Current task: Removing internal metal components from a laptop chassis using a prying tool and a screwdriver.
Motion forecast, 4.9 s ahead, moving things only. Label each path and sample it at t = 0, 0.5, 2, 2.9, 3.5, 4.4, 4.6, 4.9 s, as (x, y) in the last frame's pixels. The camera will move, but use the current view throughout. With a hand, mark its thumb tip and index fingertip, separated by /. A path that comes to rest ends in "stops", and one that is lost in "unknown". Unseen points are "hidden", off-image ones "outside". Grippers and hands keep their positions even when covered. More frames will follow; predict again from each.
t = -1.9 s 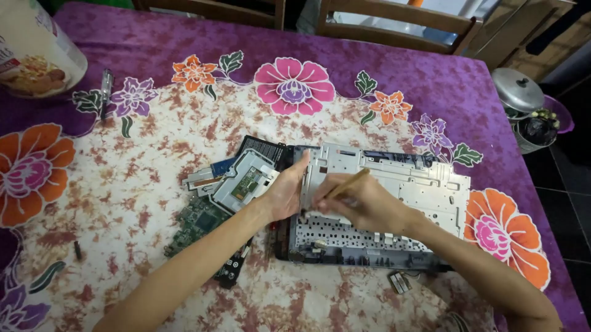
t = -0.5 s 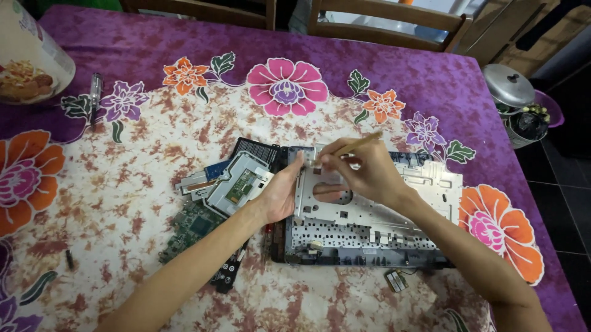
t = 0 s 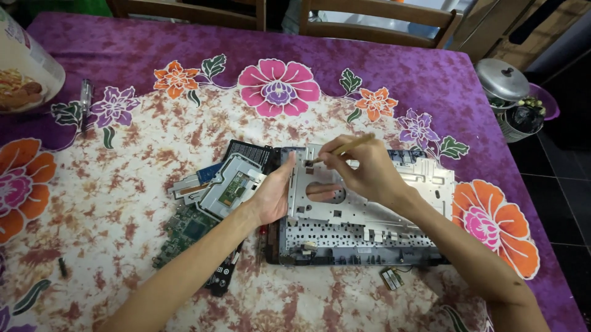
thin wooden-handled brush: (342, 150) (336, 145) (354, 138) (356, 137) (353, 142) (350, 155) (329, 183) (328, 184)
left hand: (293, 153)/(327, 167) (293, 152)/(327, 163) (294, 152)/(328, 163) (291, 152)/(327, 164) (289, 149)/(326, 161) (289, 150)/(324, 162) (287, 159)/(318, 171) (286, 161)/(312, 172)
right hand: (326, 157)/(320, 157) (318, 150)/(323, 161) (342, 153)/(347, 159) (346, 153)/(347, 158) (337, 155)/(336, 157) (331, 160)/(337, 169) (314, 192)/(312, 198) (315, 197)/(316, 203)

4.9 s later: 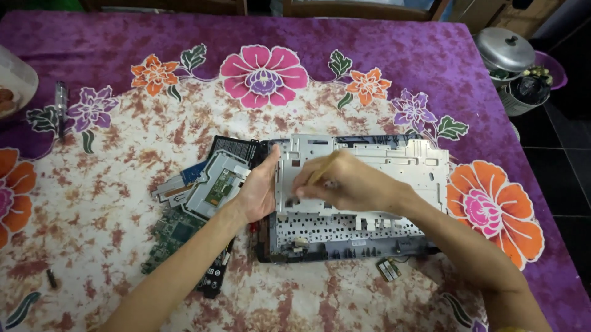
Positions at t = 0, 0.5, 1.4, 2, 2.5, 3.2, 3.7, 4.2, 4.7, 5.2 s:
thin wooden-handled brush: (313, 179) (322, 191) (396, 159) (398, 158) (383, 154) (385, 149) (376, 152) (373, 145) (390, 138) (403, 133)
left hand: (274, 155)/(303, 164) (274, 147)/(306, 157) (281, 155)/(305, 154) (278, 176)/(284, 160) (282, 177)/(289, 162) (290, 177)/(297, 157) (292, 176)/(302, 158) stops
right hand: (299, 193)/(301, 200) (307, 205)/(311, 211) (365, 175)/(363, 177) (372, 165)/(369, 167) (361, 158)/(359, 160) (372, 157)/(374, 165) (352, 151)/(351, 162) (356, 146)/(356, 156) (370, 146)/(373, 155) (382, 140)/(391, 157)

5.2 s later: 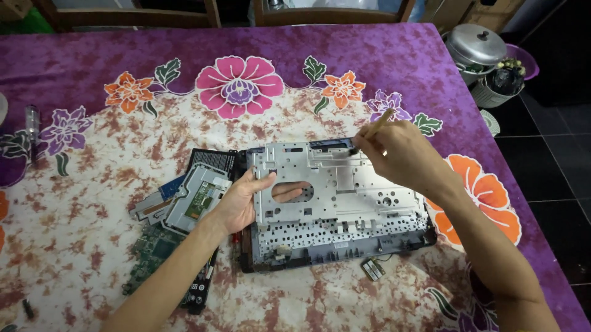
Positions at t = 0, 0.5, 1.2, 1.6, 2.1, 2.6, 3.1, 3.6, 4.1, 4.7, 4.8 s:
thin wooden-handled brush: (373, 131) (368, 149) (391, 156) (393, 153) (392, 154) (408, 135) (398, 137) (390, 141) (411, 131) (418, 124) (410, 132)
right hand: (354, 140)/(364, 155) (345, 157)/(353, 168) (379, 158)/(385, 168) (373, 156)/(380, 168) (380, 157)/(384, 169) (391, 145)/(396, 153) (370, 147)/(370, 148) (370, 151)/(369, 155) (390, 146)/(401, 159) (398, 140)/(404, 152) (392, 146)/(401, 161)

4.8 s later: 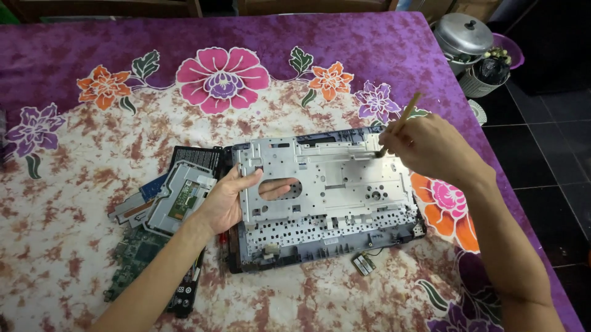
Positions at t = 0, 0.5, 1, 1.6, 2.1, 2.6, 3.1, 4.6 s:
thin wooden-handled brush: (399, 124) (411, 111) (404, 127) (413, 118) (414, 117) (438, 131) (426, 166) (420, 176)
left hand: (259, 179)/(267, 159) (258, 179)/(264, 158) (259, 172)/(243, 161) (259, 173)/(244, 161) (259, 172)/(243, 159) (258, 173)/(234, 162) (260, 172)/(254, 178) (258, 173)/(237, 166)
right hand: (381, 139)/(390, 154) (388, 122)/(394, 132) (389, 137)/(409, 160) (402, 125)/(427, 149) (402, 120)/(404, 132) (424, 143)/(413, 151) (412, 182)/(423, 200) (410, 190)/(441, 205)

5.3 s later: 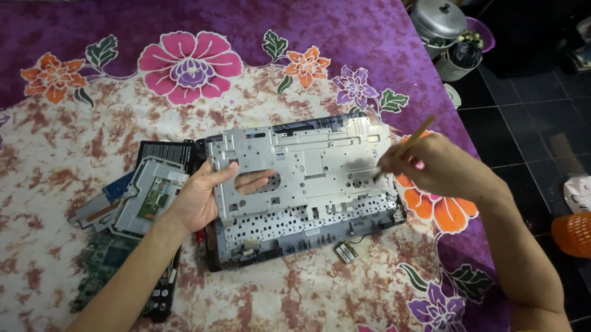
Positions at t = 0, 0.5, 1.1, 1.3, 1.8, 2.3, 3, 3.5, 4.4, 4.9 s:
thin wooden-handled brush: (404, 148) (397, 138) (401, 131) (402, 133) (377, 149) (375, 140) (365, 154) (376, 140) (363, 147) (374, 161)
left hand: (234, 166)/(213, 157) (236, 172)/(244, 151) stops
right hand: (389, 163)/(382, 165) (381, 154)/(374, 158) (383, 146)/(372, 147) (386, 147)/(375, 152) (355, 167)/(350, 171) (355, 152)/(343, 149) (344, 165)/(336, 168) (349, 148)/(337, 146) (337, 159)/(331, 166) (353, 173)/(366, 186)

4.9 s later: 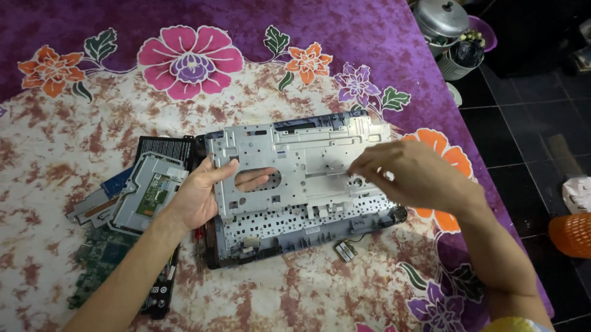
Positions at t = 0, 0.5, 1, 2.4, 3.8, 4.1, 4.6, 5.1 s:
silver metal backing plate: (304, 163) (305, 163) (304, 164) (306, 163) (302, 137) (296, 140) (394, 139) hidden
thin wooden-handled brush: (377, 160) (380, 164) (377, 171) (345, 186) (406, 100) (426, 97) (422, 49) hidden
left hand: (235, 168)/(243, 145) (236, 161)/(239, 157) (234, 170)/(241, 148) (235, 169)/(242, 148) (226, 150)/(214, 162) (206, 146)/(202, 151) (272, 170)/(276, 160) (263, 199)/(264, 169)
right hand: (355, 171)/(368, 184) (355, 175)/(342, 175) (348, 180)/(344, 185) (320, 199)/(321, 208) (390, 115)/(389, 116) (397, 123)/(404, 117) (417, 77)/(375, 44) unknown

